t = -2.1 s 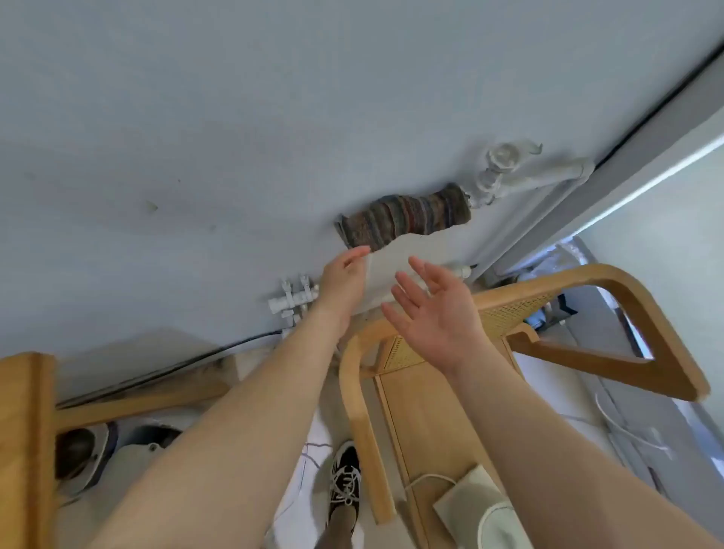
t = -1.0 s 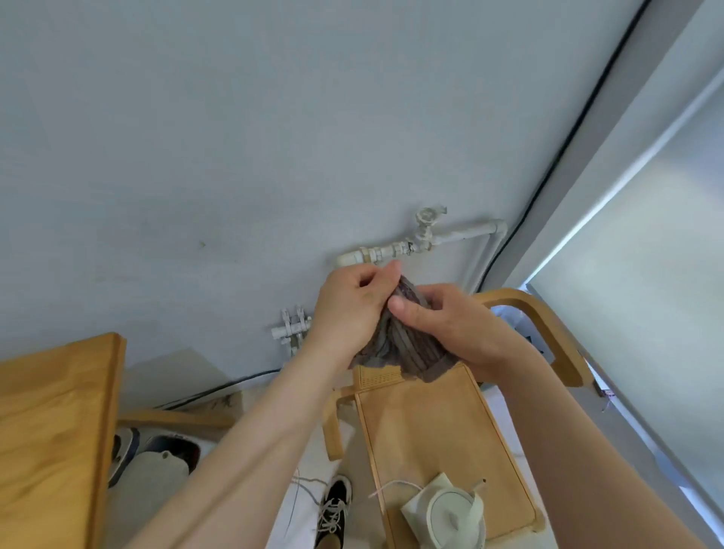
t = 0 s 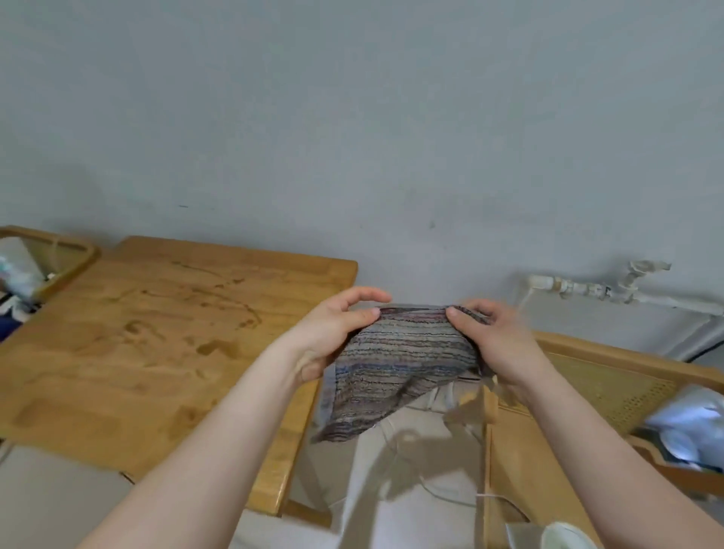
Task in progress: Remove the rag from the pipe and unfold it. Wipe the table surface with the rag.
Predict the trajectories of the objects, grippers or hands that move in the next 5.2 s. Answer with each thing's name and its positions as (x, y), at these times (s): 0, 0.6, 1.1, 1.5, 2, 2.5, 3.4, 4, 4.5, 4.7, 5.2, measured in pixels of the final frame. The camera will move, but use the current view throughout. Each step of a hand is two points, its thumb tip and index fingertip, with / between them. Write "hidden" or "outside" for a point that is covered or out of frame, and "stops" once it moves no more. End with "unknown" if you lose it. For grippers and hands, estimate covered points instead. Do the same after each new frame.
gray striped rag: (398, 357) (231, 387) (242, 453) (227, 440) (230, 436) (171, 433) (65, 409) (11, 392) (17, 353) (51, 318) (6, 366)
left hand: (379, 314)/(390, 302) (183, 382)/(192, 370) (194, 463)/(202, 456) (179, 456)/(187, 454) (77, 439)/(77, 458) (75, 438)/(77, 453) (3, 420)/(4, 418) outside outside outside outside
right hand: (445, 307)/(443, 315) (250, 362)/(257, 366) (268, 414)/(285, 393) (198, 464)/(223, 422) (224, 448)/(215, 441) (157, 454)/(150, 435) (46, 434)/(41, 412) outside outside/(4, 353) (30, 326)/(43, 310) outside/(8, 361)

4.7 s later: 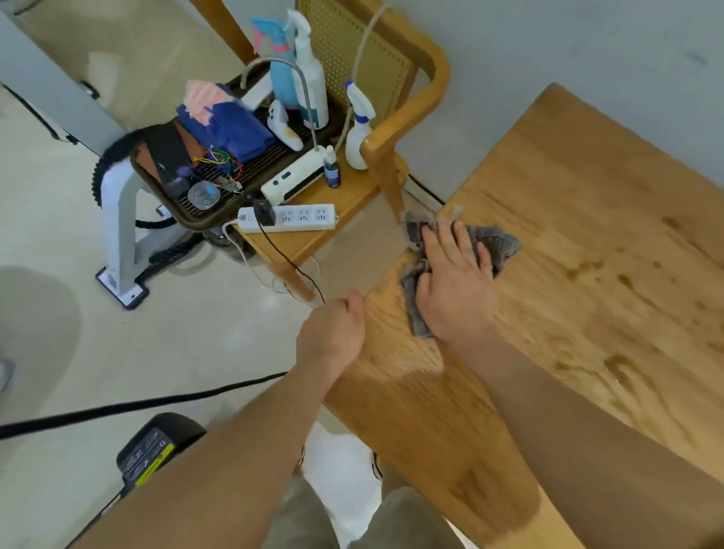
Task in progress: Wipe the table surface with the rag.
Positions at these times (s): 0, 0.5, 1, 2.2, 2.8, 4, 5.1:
gray striped rag: (452, 260) (399, 341) (394, 346) (399, 324) (416, 373) (441, 387) (417, 362)
left hand: (349, 283)/(359, 323) (348, 282)/(359, 309) (383, 280)/(389, 311) (392, 286)/(397, 260) (385, 307)/(387, 266) (385, 311)/(387, 268) (382, 304)/(388, 266)
right hand: (427, 268)/(432, 228) (357, 348)/(384, 314) (351, 349)/(381, 321) (367, 322)/(394, 287) (382, 366)/(421, 338) (426, 383)/(450, 355) (411, 372)/(412, 338)

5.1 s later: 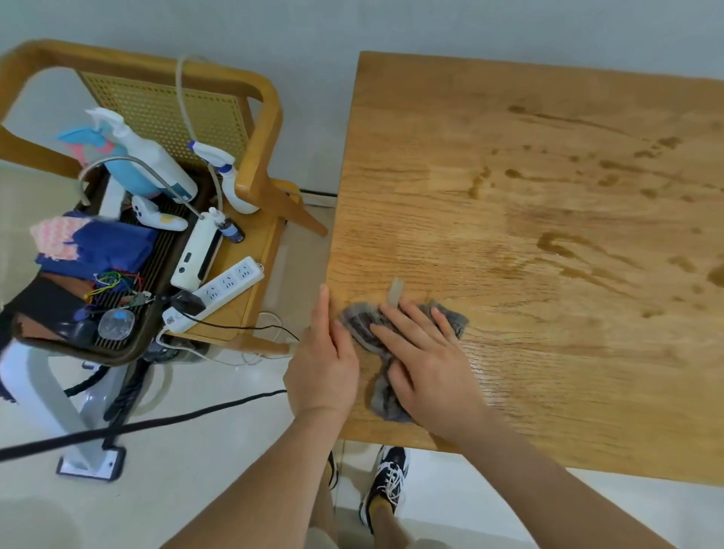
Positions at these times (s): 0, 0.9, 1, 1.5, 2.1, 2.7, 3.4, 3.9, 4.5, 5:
gray striped rag: (398, 345) (413, 300) (378, 301) (396, 275) (404, 267) (381, 308) (395, 399) (372, 273) (371, 304) (408, 241)
left hand: (336, 317)/(321, 281) (344, 263)/(344, 261) (342, 236)/(344, 245) (345, 209)/(343, 228) (346, 212)/(343, 223) (342, 214)/(342, 226) (331, 291)/(335, 300) (330, 221)/(351, 230) (344, 197)/(354, 186) (357, 151)/(350, 156)
right hand: (398, 358)/(381, 328) (386, 294)/(400, 262) (357, 308)/(363, 274) (382, 277)/(385, 245) (391, 275)/(393, 244) (341, 302)/(388, 274) (333, 394)/(394, 356) (327, 269)/(370, 236) (332, 303)/(369, 275) (382, 243)/(402, 212)

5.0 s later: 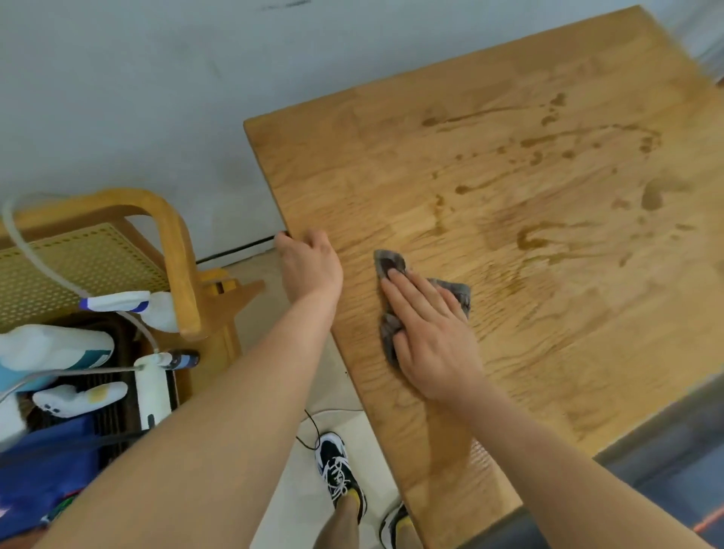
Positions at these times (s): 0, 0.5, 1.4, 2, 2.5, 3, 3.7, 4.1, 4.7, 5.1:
gray striped rag: (414, 306) (423, 280) (398, 246) (403, 238) (355, 210) (299, 134) (341, 176) (348, 119) (378, 193) (400, 186)
left hand: (307, 235)/(296, 238) (306, 222)/(287, 230) (306, 222)/(302, 232) (305, 218)/(302, 228) (300, 215)/(300, 214) (279, 177)/(269, 180) (278, 175)/(263, 177) (279, 173)/(277, 185) (282, 181)/(258, 173) (348, 184)/(323, 161)
right hand: (393, 322)/(389, 277) (391, 296)/(391, 252) (377, 265)/(362, 230) (396, 261)/(367, 231) (344, 222)/(319, 198) (271, 146)/(266, 118) (323, 181)/(316, 152) (323, 121)/(331, 89) (354, 205)/(352, 170) (377, 192)/(369, 159)

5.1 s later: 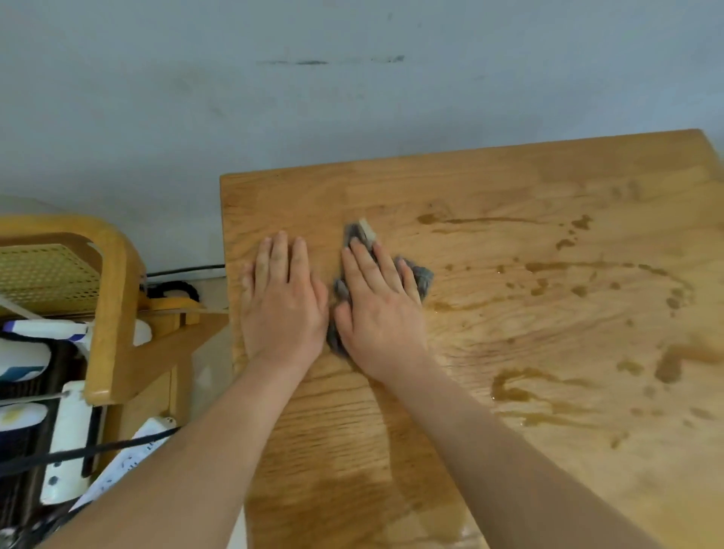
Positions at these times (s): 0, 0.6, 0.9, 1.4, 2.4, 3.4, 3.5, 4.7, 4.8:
gray striped rag: (371, 289) (383, 222) (394, 264) (386, 259) (402, 266) (444, 243) (428, 319) (370, 432) (412, 435)
left hand: (311, 275)/(292, 241) (322, 271)/(298, 232) (319, 268)/(296, 229) (317, 268)/(296, 229) (316, 275)/(296, 237) (374, 276)/(359, 239) (373, 275)/(359, 240) (324, 336)/(324, 293) (325, 333)/(325, 290)
right hand: (341, 292)/(346, 248) (358, 218)/(366, 179) (369, 285)/(358, 243) (364, 278)/(351, 237) (384, 283)/(369, 241) (422, 247)/(420, 206) (408, 335)/(396, 284) (334, 460)/(341, 388) (383, 459)/(388, 387)

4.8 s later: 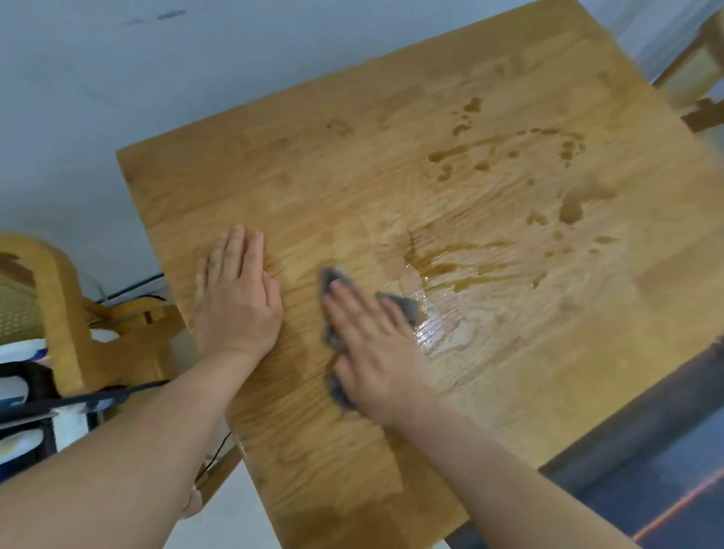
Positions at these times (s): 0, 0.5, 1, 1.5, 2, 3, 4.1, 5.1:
gray striped rag: (362, 331) (425, 357) (429, 348) (437, 364) (456, 385) (460, 323) (397, 264) (418, 320)
left hand: (261, 268)/(251, 232) (268, 274)/(255, 235) (271, 275)/(256, 235) (276, 278)/(257, 237) (354, 312)/(342, 266) (353, 314)/(341, 270) (349, 315)/(340, 271) (347, 308)/(338, 271)
right hand: (341, 356)/(332, 298) (393, 346)/(418, 308) (400, 346)/(418, 301) (411, 362)/(426, 313) (429, 381)/(439, 339) (443, 331)/(440, 283) (370, 271)/(369, 231) (417, 351)/(379, 317)

